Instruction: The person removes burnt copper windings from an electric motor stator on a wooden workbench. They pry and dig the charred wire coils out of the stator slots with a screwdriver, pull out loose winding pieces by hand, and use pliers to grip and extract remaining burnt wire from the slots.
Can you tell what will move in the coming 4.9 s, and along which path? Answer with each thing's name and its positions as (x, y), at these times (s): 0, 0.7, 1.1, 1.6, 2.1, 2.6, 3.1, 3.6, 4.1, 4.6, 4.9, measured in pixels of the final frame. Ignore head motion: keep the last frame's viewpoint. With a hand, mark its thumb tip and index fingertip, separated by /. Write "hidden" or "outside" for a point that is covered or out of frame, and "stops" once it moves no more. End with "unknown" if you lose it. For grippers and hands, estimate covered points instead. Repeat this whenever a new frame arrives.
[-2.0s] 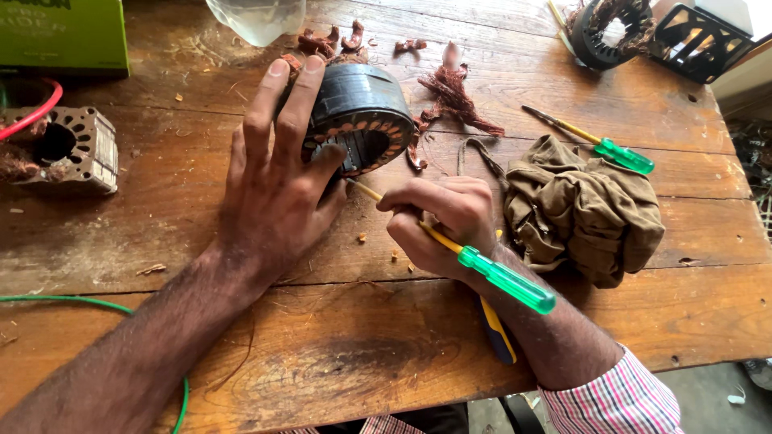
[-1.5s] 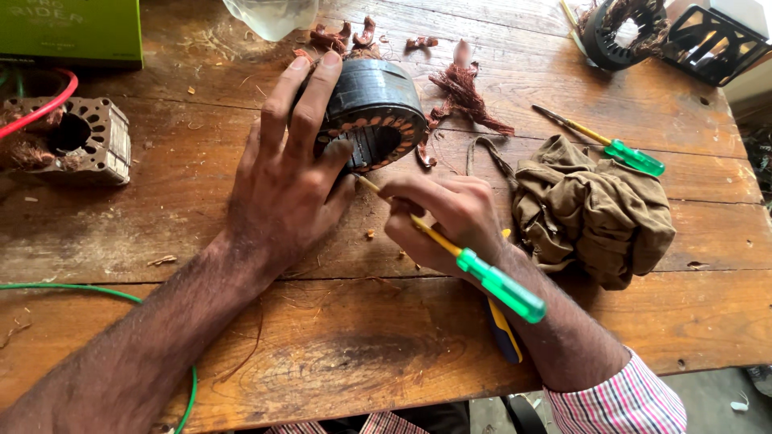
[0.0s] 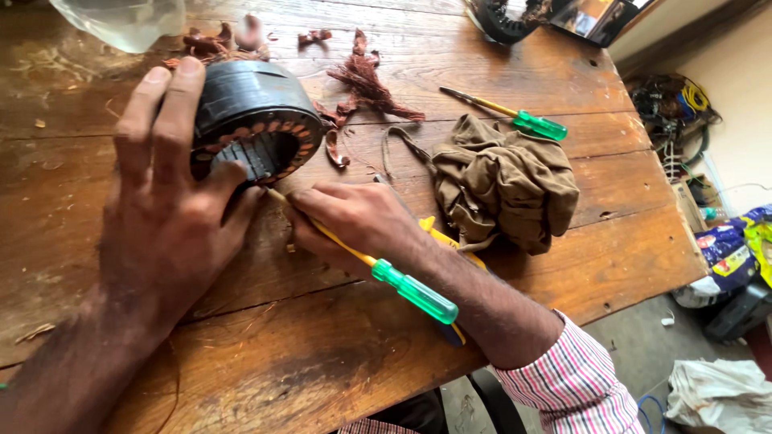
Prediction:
green-handled screwdriver with yellow shaft: (370, 262) (365, 266) (371, 268) (376, 257) (390, 249) (373, 260) (371, 261) (372, 260) (365, 257) (367, 257) (374, 246)
left hand: (264, 190)/(230, 164) (259, 188)/(232, 163) (260, 185)/(235, 156) (260, 182)/(235, 153) (259, 182)/(233, 160) (257, 183)/(234, 161) (253, 181)/(233, 160) (262, 180)/(244, 159) (255, 163)/(223, 156) (260, 174)/(244, 167) (264, 178)/(222, 160)
right hand: (301, 227)/(303, 215) (297, 226)/(295, 211) (299, 223)/(295, 208) (298, 216)/(289, 197) (304, 200)/(296, 187) (303, 212)/(296, 199) (297, 210)/(285, 193) (297, 210)/(288, 193) (298, 215)/(287, 195) (296, 212)/(286, 189) (299, 207)/(284, 182)

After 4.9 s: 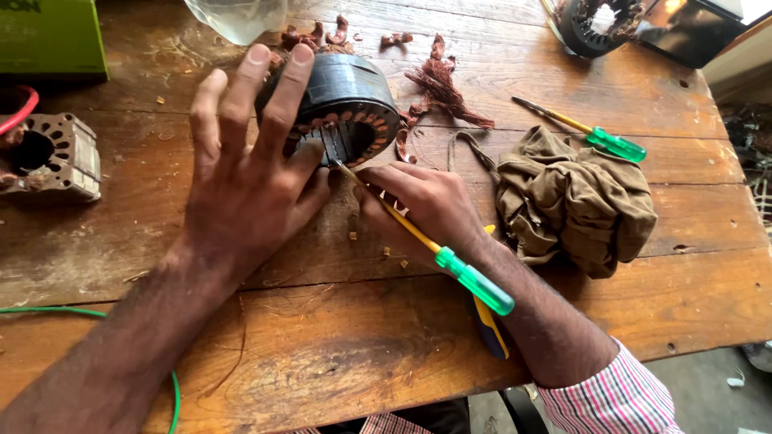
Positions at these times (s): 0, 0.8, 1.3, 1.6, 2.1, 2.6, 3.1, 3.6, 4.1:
green-handled screwdriver with yellow shaft: (433, 246) (453, 238) (433, 243) (411, 264) (432, 256) (431, 252) (433, 253) stops
left hand: (338, 169)/(304, 147) (336, 179)/(328, 151) (336, 181)/(324, 153) (334, 179)/(328, 160) (338, 175)/(323, 151) (333, 167)/(313, 147) (336, 153)/(320, 149) (340, 150)/(327, 140) (327, 138)/(310, 125)
right hand: (367, 199)/(357, 174) (371, 190)/(366, 171) (366, 203)/(362, 187) (356, 214)/(357, 195) (368, 186)/(368, 169) (365, 187)/(365, 169) (365, 187)/(366, 168) (367, 184)/(366, 161) (369, 181)/(367, 158)

